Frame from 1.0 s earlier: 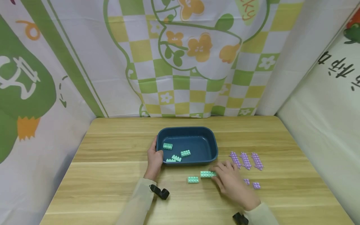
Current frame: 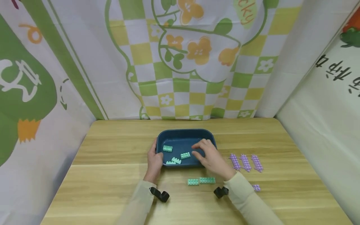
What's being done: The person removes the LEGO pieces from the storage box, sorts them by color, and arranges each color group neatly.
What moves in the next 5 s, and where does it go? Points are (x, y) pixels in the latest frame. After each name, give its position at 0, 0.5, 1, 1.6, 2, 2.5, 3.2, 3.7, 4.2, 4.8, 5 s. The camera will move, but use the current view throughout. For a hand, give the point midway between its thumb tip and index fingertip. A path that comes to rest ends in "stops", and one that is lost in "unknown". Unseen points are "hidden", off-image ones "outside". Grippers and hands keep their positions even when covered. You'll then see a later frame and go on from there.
mint green LEGO brick: (185, 155) (184, 157) (184, 155) (181, 176) (178, 181) stops
mint green LEGO brick: (168, 149) (168, 149) (168, 149) (168, 149) (168, 149) (168, 149) (168, 149) (170, 152) (172, 149) (185, 141) (190, 148)
right hand: (194, 153) (181, 157) (187, 154) (184, 176) (182, 179) (183, 179) (176, 148) (172, 154) (174, 148) (184, 141) (190, 147)

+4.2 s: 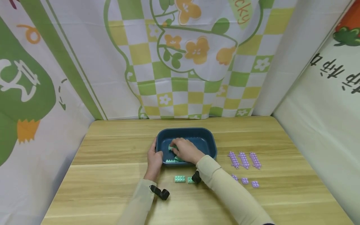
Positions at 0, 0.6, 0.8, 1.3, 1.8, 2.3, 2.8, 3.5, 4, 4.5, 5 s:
mint green LEGO brick: (172, 148) (184, 140) (189, 147) (194, 174) (183, 189) stops
right hand: (173, 147) (183, 140) (189, 145) (192, 174) (184, 189) (183, 191) (185, 184) (181, 155) (181, 158) (181, 159) (181, 154)

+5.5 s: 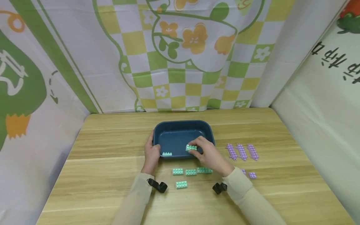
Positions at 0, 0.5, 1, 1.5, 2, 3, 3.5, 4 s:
mint green LEGO brick: (191, 148) (197, 171) (194, 182) stops
mint green LEGO brick: (167, 154) (167, 154) (167, 154) (167, 154) (167, 154) (169, 152) (188, 147) (213, 175)
right hand: (191, 149) (197, 171) (193, 182) (193, 182) (188, 155) (172, 151) (190, 149) (215, 176)

